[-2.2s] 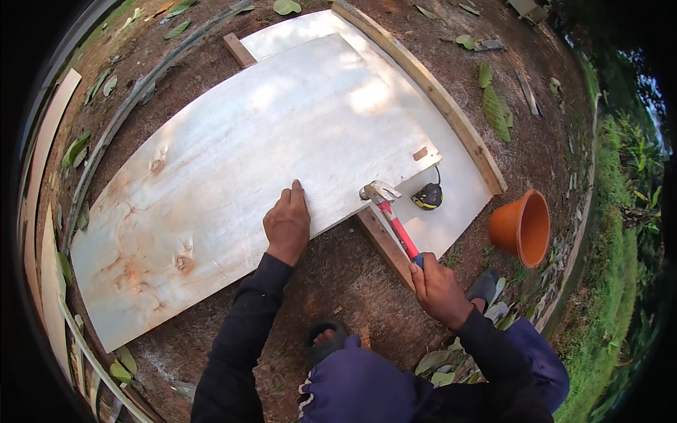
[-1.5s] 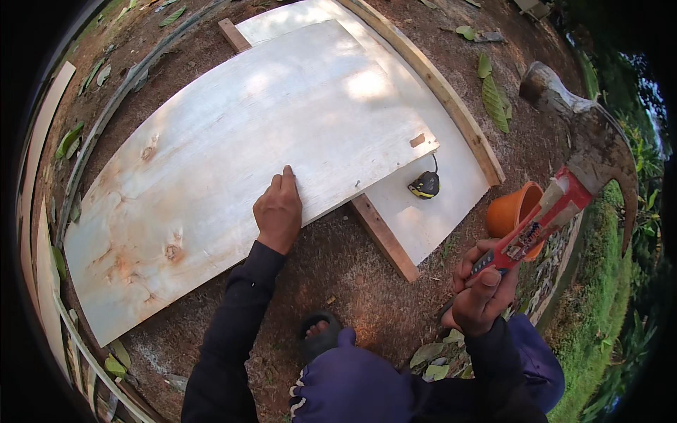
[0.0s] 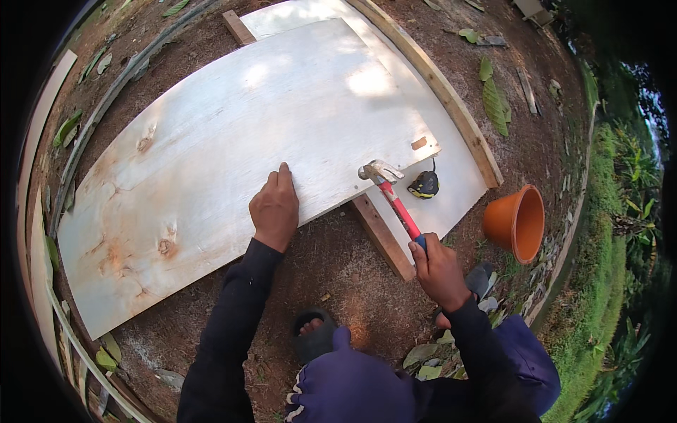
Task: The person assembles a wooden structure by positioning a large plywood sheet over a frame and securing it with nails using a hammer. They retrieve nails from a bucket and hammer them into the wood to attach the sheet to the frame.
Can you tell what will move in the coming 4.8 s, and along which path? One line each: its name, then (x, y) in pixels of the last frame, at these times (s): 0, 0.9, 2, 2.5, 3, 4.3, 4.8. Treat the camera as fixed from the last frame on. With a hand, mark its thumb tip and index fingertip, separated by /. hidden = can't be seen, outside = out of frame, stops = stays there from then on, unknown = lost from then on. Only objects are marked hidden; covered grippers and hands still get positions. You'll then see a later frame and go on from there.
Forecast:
claw hammer with red and blue handle: (398, 207) (396, 210) (376, 221) (386, 222) (383, 220) (346, 238) (353, 239)
small metal nail: hidden hidden (355, 263) (290, 200) (295, 200) hidden hidden
left hand: (287, 174)/(284, 161) (310, 204)/(310, 190) (349, 254)/(352, 254) (294, 202)/(294, 201) (298, 208)/(298, 203) (296, 217)/(299, 209) (296, 217)/(297, 209)
right hand: (414, 245)/(424, 243) (385, 255)/(391, 253) (358, 267)/(362, 268) (375, 268)/(378, 269) (381, 265)/(383, 264) (374, 278)/(382, 263) (374, 282)/(384, 268)

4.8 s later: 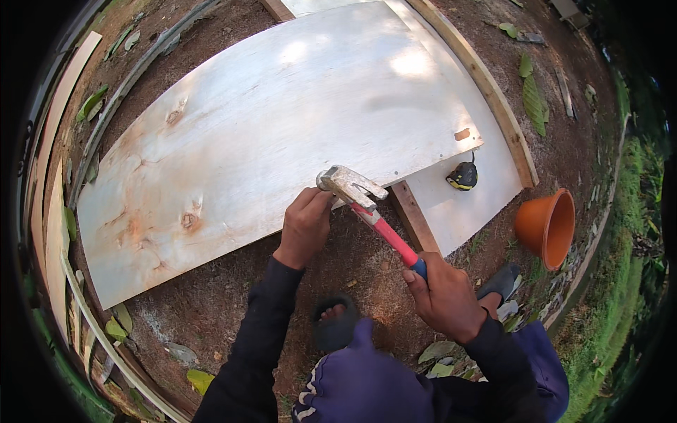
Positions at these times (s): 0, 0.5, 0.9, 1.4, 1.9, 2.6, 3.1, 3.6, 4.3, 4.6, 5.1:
claw hammer with red and blue handle: (388, 233) (410, 232) (428, 222) (483, 270) (369, 238) (468, 300) (375, 237) (361, 282) (415, 282) stops
large plywood sheet with brown knots: (273, 135) (273, 135) (273, 135) (273, 135) (273, 135) (273, 135) (273, 135) (273, 135) (303, 130) (347, 120) (352, 121)
left hand: (329, 205)/(330, 196) (322, 207)/(322, 197) (288, 203)/(285, 198) (289, 203)/(287, 197) (289, 202)/(287, 196) (287, 204)/(284, 196) (285, 205)/(284, 195) (215, 274)/(230, 276) (165, 272)/(178, 267) (234, 255)/(251, 250) (305, 269)/(308, 261)
right hand: (405, 279)/(416, 265) (416, 275)/(430, 272) (424, 270)/(429, 260) (421, 282)/(431, 265) (411, 264)/(422, 254) (416, 286)/(423, 269) (405, 267)/(421, 266) (384, 272)/(394, 255) (461, 149)/(450, 159) (515, 139)/(509, 142) (374, 254)/(374, 252)

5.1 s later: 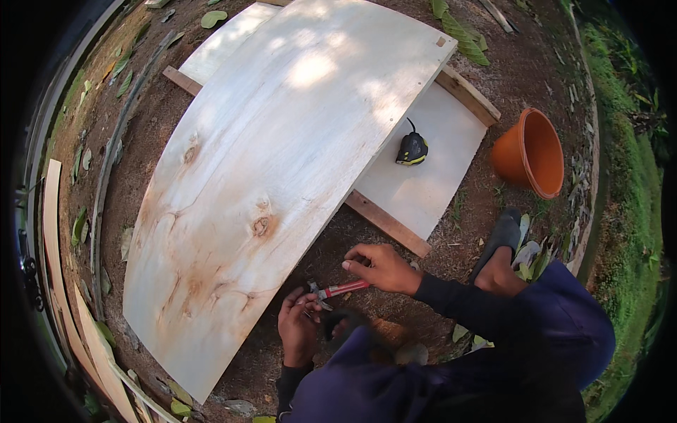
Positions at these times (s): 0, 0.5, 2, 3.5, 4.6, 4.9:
claw hammer with red and blue handle: (347, 288) (347, 288) (347, 288) (347, 288) (373, 281) (416, 246)
left hand: (296, 298)/(300, 289) (295, 262)/(271, 250) (272, 287)/(244, 277) (266, 245)/(253, 227) (357, 162)/(357, 152) (361, 160)/(356, 150)
right hand: (347, 264)/(351, 260) (330, 218)/(303, 215) (313, 233)/(281, 227) (334, 289)/(337, 270) (371, 308)/(373, 295) (402, 282)/(404, 272)

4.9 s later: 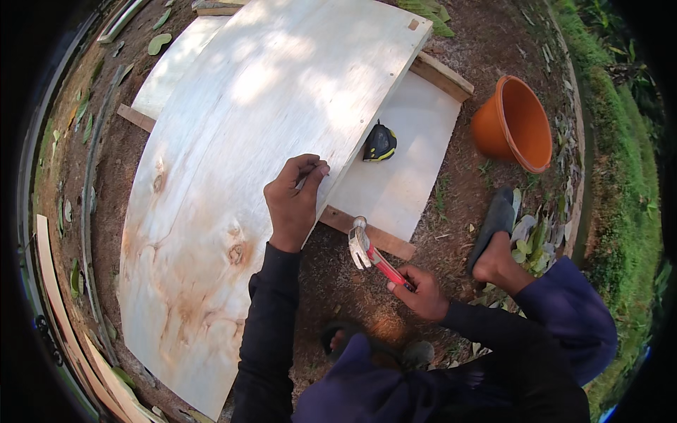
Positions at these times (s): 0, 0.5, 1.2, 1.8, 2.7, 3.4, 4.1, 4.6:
claw hammer with red and blue handle: (387, 270) (394, 198) (372, 198) (393, 163) (383, 188) (399, 183) (392, 196) (400, 127)
small metal nail: (322, 164) (317, 174) (322, 171) (326, 169) (337, 171) (331, 171) stops
left hand: (322, 169)/(315, 159) (320, 176)/(308, 163) (323, 176)/(306, 160) (328, 176)/(308, 163) (333, 173)/(315, 166) (329, 176)/(321, 165) (327, 178)/(328, 173) (324, 181)/(309, 156)
right hand: (390, 288)/(391, 276) (416, 239)/(410, 221) (400, 234)/(399, 206) (410, 226)/(414, 199) (411, 226)/(416, 213) (418, 219)/(420, 206) (406, 223)/(410, 216) (420, 139)/(419, 131)

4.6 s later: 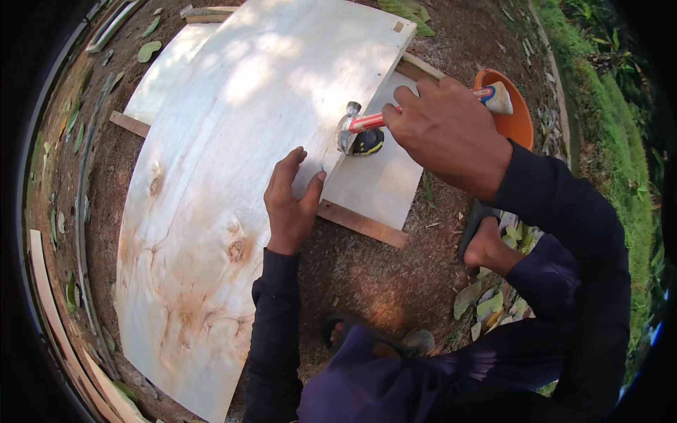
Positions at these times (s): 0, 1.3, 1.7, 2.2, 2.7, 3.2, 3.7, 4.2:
claw hammer with red and blue handle: (386, 118) hidden (332, 129) (371, 129) (361, 186) (394, 155) (437, 240) (439, 191)
left hand: (317, 174)/(302, 152) (330, 158)/(322, 150) (338, 159)/(324, 150) (339, 163)/(312, 143) (331, 177)/(308, 150) (298, 306)/(299, 294) (280, 320)/(296, 311) (297, 296)/(286, 309)
right hand: (405, 128)/(404, 121) (299, 113)/(315, 103) (326, 79)/(352, 67) (336, 67)/(361, 60) (349, 104)/(363, 95) (461, 140)/(468, 127) (466, 213)/(474, 200) (459, 207)/(461, 197)

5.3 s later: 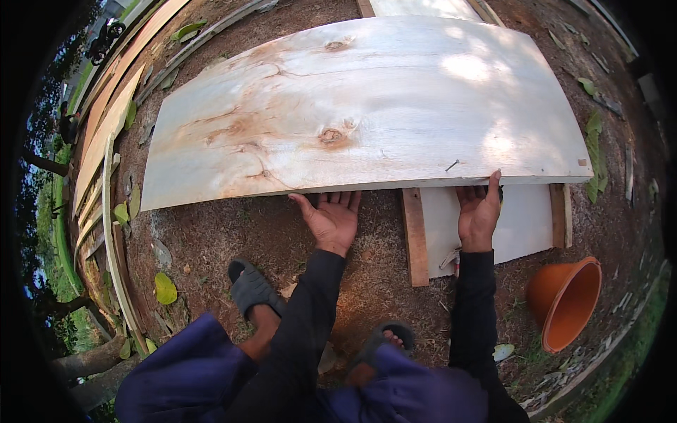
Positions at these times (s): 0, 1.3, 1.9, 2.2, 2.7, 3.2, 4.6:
claw hammer with red and blue handle: (456, 269) (456, 269) (456, 269) (456, 269) (456, 269) (459, 283) (492, 262)
large plywood sheet with brown knots: (381, 106) (383, 111) (368, 102) (366, 101) (370, 102) (370, 112) (374, 135)
left hand: (285, 193)/(326, 177) (279, 192)/(310, 156) (282, 192)/(314, 161) (281, 189)/(318, 160) (313, 172)/(335, 149) (313, 173)/(334, 153) (314, 187)/(334, 166)
right hand: (499, 171)/(486, 168) (491, 172)/(477, 171) (491, 169)/(478, 167) (489, 169)/(473, 167) (496, 198)/(487, 195) (445, 300)/(457, 291) (491, 254)/(494, 247)

